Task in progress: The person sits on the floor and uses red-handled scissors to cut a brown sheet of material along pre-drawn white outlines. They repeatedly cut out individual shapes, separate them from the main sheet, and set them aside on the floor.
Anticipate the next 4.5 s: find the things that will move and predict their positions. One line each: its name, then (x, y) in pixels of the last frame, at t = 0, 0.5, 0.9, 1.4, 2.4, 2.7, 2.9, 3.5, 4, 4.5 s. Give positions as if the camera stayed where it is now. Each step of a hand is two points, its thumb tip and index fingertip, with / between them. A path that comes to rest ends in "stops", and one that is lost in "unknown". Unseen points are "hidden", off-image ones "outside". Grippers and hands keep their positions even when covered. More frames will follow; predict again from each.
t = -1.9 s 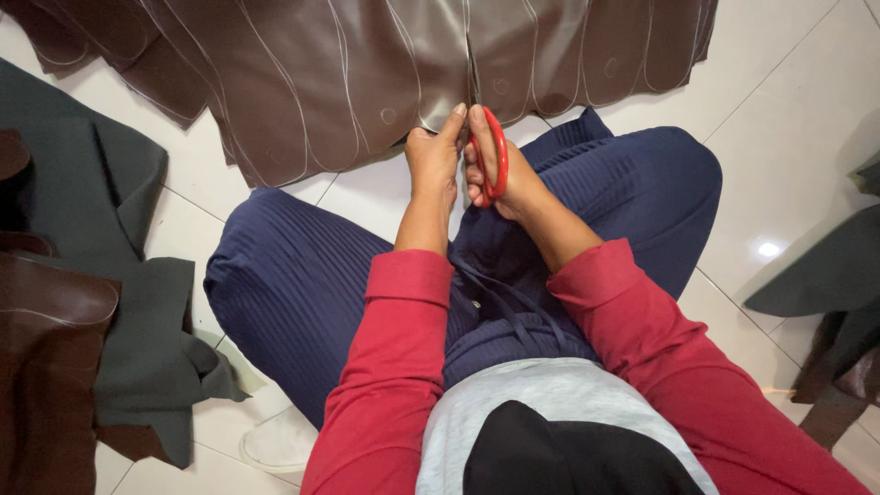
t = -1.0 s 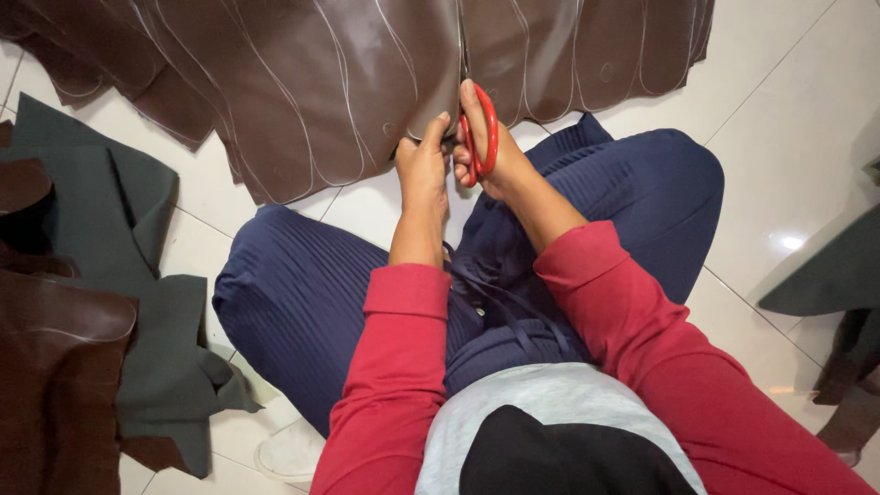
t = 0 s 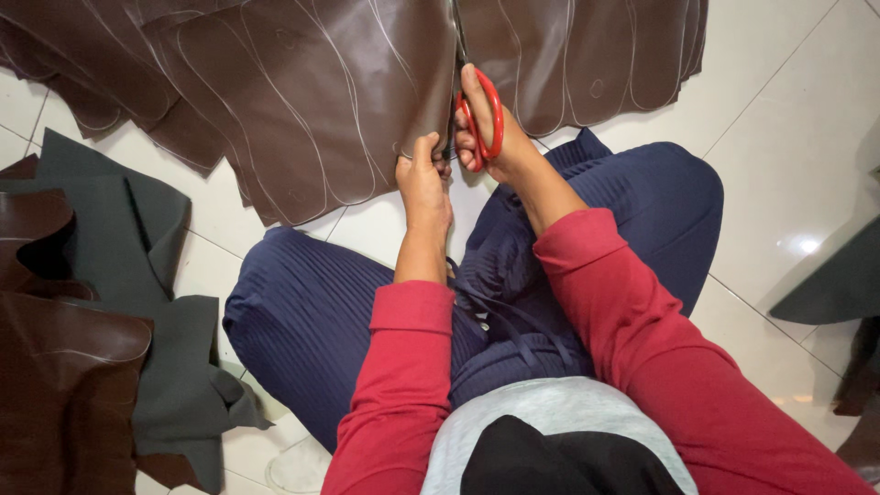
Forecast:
red-handled scissors: (473, 88) (476, 78) (480, 55) (488, 53) (481, 23) (478, 14) outside (486, 24) outside outside
brown sheet with white outlines: (344, 96) (342, 93) (331, 94) (331, 95) (323, 97) (323, 94) (325, 96) (369, 73) (559, 14) (565, 14)
left hand: (432, 134)/(431, 145) (435, 135)/(436, 146) (438, 134)/(439, 138) (438, 135)/(438, 140) (443, 140)/(447, 140) (446, 146)/(450, 147) (450, 146)/(455, 154) (439, 138)/(460, 166) (450, 108)/(433, 115) (474, 69)/(433, 47)
right hand: (471, 66)/(467, 124) (472, 59)/(470, 115) (476, 34)/(478, 96) (480, 34)/(489, 91) (471, 2)/(487, 60) outside/(482, 55) outside/(477, 40) (458, 58)/(484, 42) (672, 5)/outside outside

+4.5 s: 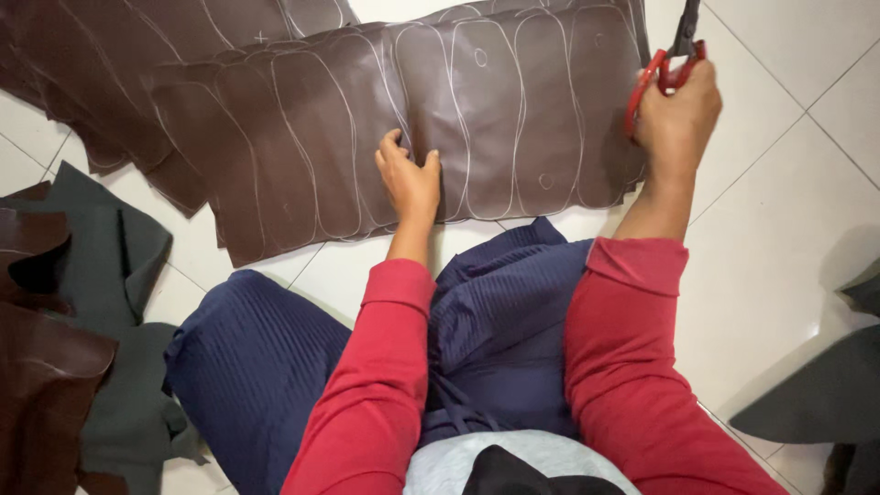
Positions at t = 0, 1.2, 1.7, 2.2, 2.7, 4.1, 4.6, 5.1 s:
red-handled scissors: (674, 62) (518, 64) (467, 119) (414, 267) (416, 295) (455, 129) (468, 114) (469, 95)
brown sheet with white outlines: (523, 113) (221, 30) (178, 64) stops
left hand: (434, 153)/(397, 131) outside (416, 201)/(400, 195) (365, 219)/(346, 229) (371, 213)/(357, 201) (413, 214)/(375, 177) (387, 169)/(363, 165) (47, 284)/outside
right hand: (646, 71)/(671, 78) (501, 94)/(535, 94) (454, 139)/(477, 144) (411, 259)/(408, 295) (419, 283)/(414, 327) (449, 151)/(477, 118) (458, 136)/(483, 92) (460, 117)/(483, 90)

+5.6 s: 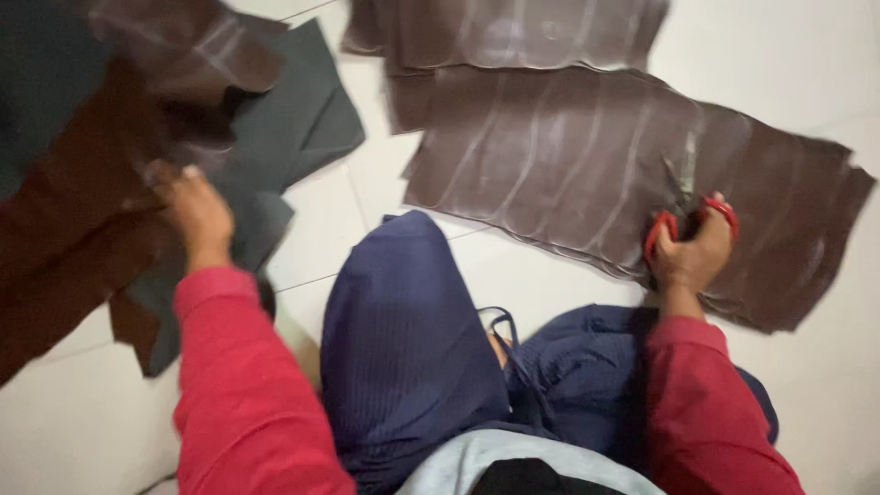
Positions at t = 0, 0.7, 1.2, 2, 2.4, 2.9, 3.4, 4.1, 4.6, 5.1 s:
red-handled scissors: (686, 209) (679, 212) (854, 266) outside (699, 203) (660, 201) (652, 208) (680, 204) (726, 276) (862, 355)
brown sheet with white outlines: (83, 220) (245, 155) (581, 186) (618, 194) (620, 186) stops
brown outlined sheet with grey backing: (41, 83) (41, 83) (41, 83) (41, 83) (41, 83) (41, 83) (41, 83) (250, 120) (457, 177) (777, 265)
left hand: (190, 166)/(157, 158) (392, 99)/(400, 67) (789, 265)/(796, 229) (570, 204)/(539, 160) (589, 217)/(566, 165) (487, 141)/(467, 137) (330, 208)/(312, 178) (433, 94)/(434, 84) unknown
right hand: (665, 216)/(704, 202) (657, 219)/(706, 214) (789, 221)/(798, 226) outside (674, 215)/(724, 202) (637, 213)/(681, 195) (624, 214)/(692, 188) (647, 204)/(684, 210) (804, 252)/(769, 234) outside

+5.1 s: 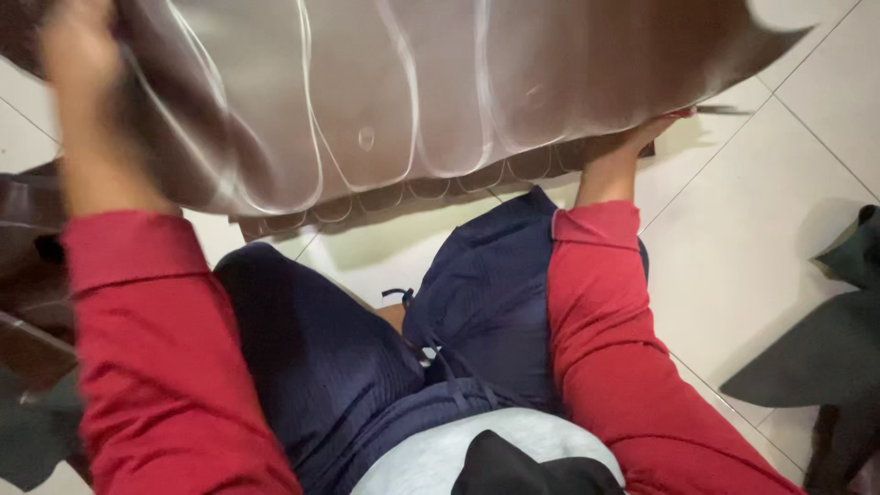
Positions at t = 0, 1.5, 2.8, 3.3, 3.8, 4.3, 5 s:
red-handled scissors: (687, 111) (573, 83) (662, 55) (362, 197) (337, 223) (453, 141) (509, 122)
brown outlined sheet with grey backing: (426, 83) (412, 110) (411, 116) (435, 125) (434, 135) (405, 141) (405, 134)
right hand: (728, 84)/(690, 26) (558, 91)/(589, 68) (652, 48)/(695, 33) (378, 203)/(382, 186) (358, 244)/(363, 207) (445, 162)/(483, 128) (493, 132)/(540, 118)

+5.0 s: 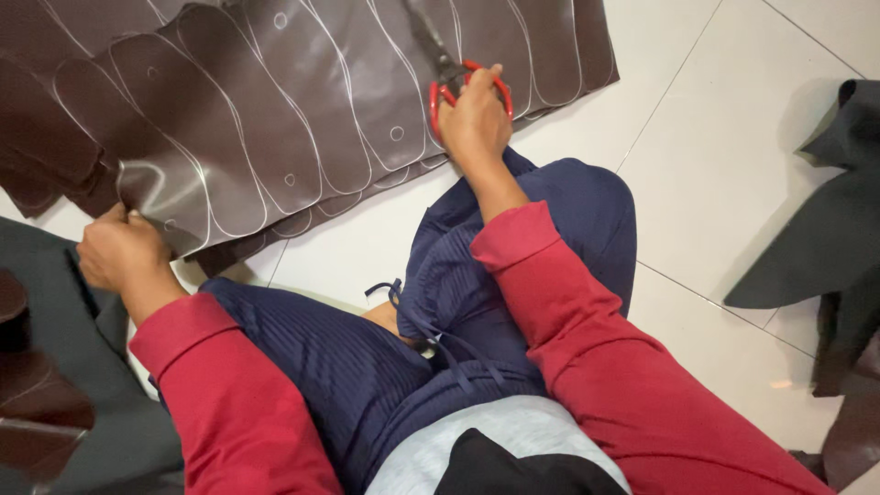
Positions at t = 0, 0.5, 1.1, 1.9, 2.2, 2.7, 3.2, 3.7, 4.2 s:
red-handled scissors: (454, 76) (483, 46) outside outside stops
brown outlined sheet with grey backing: (344, 117) (360, 98) (384, 62) stops
left hand: (141, 211)/(129, 203) (187, 194)/(113, 172) (327, 80)/(304, 9) (333, 111)/(317, 58) (337, 114)/(323, 63) (339, 109)/(326, 54) (332, 114)/(320, 63) stops
right hand: (440, 91)/(487, 63) (469, 57)/(522, 36) outside outside outside outside outside outside outside

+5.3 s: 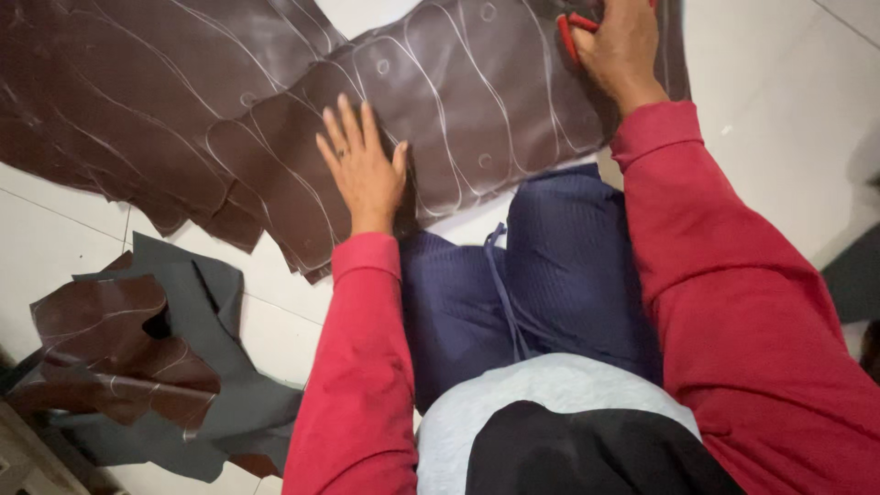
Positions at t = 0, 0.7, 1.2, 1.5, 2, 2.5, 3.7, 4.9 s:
red-handled scissors: hidden (524, 179) (499, 239) (505, 236) (501, 248) (503, 227) (504, 210) (502, 204)
brown outlined sheet with grey backing: (447, 117) (447, 117) (447, 117) (447, 117) (447, 117) (447, 117) (450, 146) (450, 147)
left hand: (407, 148)/(364, 107) (469, 258)/(449, 241) (438, 181)/(436, 194) (438, 180)/(445, 185) (448, 176)/(455, 191) (466, 178)/(469, 184) (476, 180)/(480, 181) (469, 179)/(476, 183)

